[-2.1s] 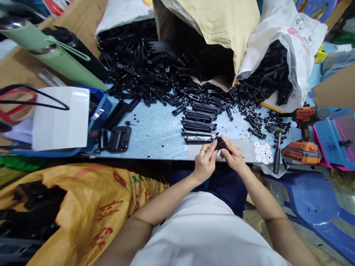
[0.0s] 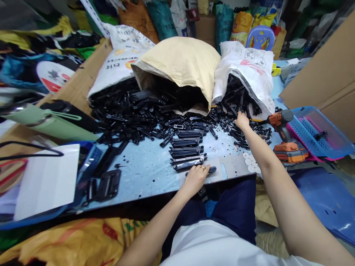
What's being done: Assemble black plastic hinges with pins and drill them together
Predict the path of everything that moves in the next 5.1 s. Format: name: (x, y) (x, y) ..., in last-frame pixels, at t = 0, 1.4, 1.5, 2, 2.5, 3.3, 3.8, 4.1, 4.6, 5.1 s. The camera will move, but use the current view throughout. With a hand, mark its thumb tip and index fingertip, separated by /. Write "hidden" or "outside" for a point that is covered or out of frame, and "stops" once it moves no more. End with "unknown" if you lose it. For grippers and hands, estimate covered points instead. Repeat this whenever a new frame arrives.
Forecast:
black plastic hinge: (206, 170) (198, 178) (198, 177) (208, 173) (208, 173) (205, 171) (207, 171) (207, 171) (215, 169) (216, 177)
black plastic hinge plate: hidden (220, 177) (220, 176) (226, 177) (229, 174) (229, 174) (229, 174) (229, 174) (230, 170) (239, 173)
left hand: (204, 172)/(209, 167) (214, 181)/(209, 173) (215, 182)/(210, 173) (222, 132)/(225, 130) (221, 139)/(223, 138) (194, 169)/(191, 170) (195, 170)/(192, 168) (193, 173)/(191, 171) (214, 178)/(213, 168) (209, 169)/(203, 174)
right hand: (237, 120)/(238, 115) (219, 179)/(222, 173) (219, 178)/(222, 172) (226, 178)/(229, 173) (248, 136)/(249, 133) (222, 157)/(221, 156) (220, 167)/(219, 169) (219, 169)/(219, 172) (225, 177)/(230, 170) (212, 188)/(218, 173)

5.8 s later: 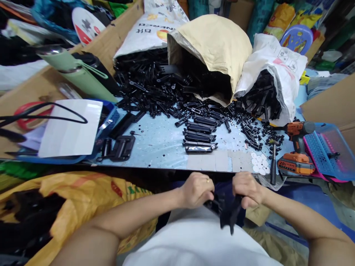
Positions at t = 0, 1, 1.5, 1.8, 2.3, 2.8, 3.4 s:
orange cordless drill: (298, 146) (298, 146) (302, 134) (235, 102) (210, 97) (210, 107) (207, 117)
batch of black plastic hinges: (200, 135) (198, 141) (200, 139) (200, 139) (201, 139) (201, 140) (199, 143)
left hand: (211, 195)/(210, 196) (220, 144)/(211, 130) (224, 133)/(213, 122) (224, 136)/(214, 123) (225, 136)/(215, 122) (225, 137)/(214, 123) (223, 149)/(214, 134)

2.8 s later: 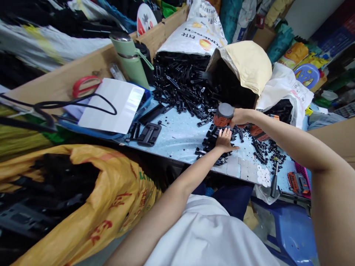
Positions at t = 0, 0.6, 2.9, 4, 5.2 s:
orange cordless drill: (240, 120) (236, 129) hidden (261, 147) (277, 175)
left hand: (239, 147)/(230, 132) (237, 158)/(229, 142) (227, 138)/(226, 130) (224, 167)/(223, 150) (220, 165)/(220, 151)
right hand: (231, 129)/(229, 126) (228, 137)/(230, 135) unknown

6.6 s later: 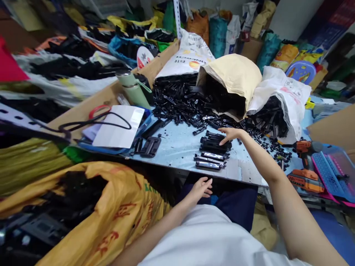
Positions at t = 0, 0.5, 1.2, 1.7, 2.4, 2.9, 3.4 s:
yellow woven sack: (78, 213) (78, 213) (78, 213) (78, 213) outside outside (23, 262)
batch of black plastic hinges: (214, 151) (204, 170) (5, 227) (47, 231) (21, 234) hidden hidden
left hand: (212, 179)/(209, 181) (204, 174)/(200, 171) outside (53, 202)/(59, 202) (86, 230)/(78, 236) (52, 171)/(49, 176) (69, 165)/(54, 174)
right hand: (220, 143)/(216, 131) (208, 171)/(205, 159) (6, 220)/(34, 203) (67, 192)/(77, 192) (93, 227)/(105, 212) (115, 183)/(119, 183) (101, 163)/(108, 162)

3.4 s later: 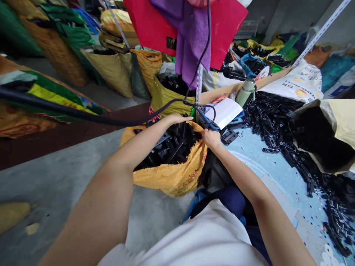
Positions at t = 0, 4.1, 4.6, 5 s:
yellow woven sack: (169, 159) (164, 151) (164, 142) (161, 144)
left hand: (191, 122)/(181, 122) (111, 129)/(112, 134) unknown
right hand: (205, 132)/(205, 134) (167, 173)/(169, 174) (190, 163)/(191, 163) (201, 163)/(203, 161)

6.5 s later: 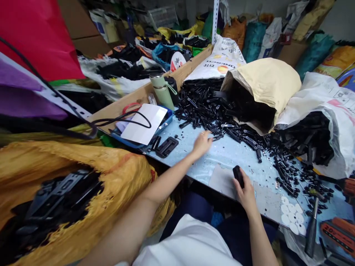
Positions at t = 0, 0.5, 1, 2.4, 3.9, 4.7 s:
black plastic hinge arm: (239, 176) (239, 181) (239, 185) (230, 186) stops
short black plastic hinge link: hidden (200, 136) (234, 175) hidden (219, 195) (220, 189)
black plastic hinge plate: hidden hidden hidden hidden (249, 201) (258, 204)
left hand: (210, 139)/(211, 133) (203, 136)/(203, 132) (230, 176)/(235, 171) (223, 182)/(231, 180) (262, 153)/(263, 153) (226, 173)/(222, 172)
right hand: (234, 180)/(237, 168) (236, 183)/(237, 173) (238, 181)/(236, 166) (309, 159)/(303, 161) (245, 203)/(246, 199) (274, 160)/(274, 156)

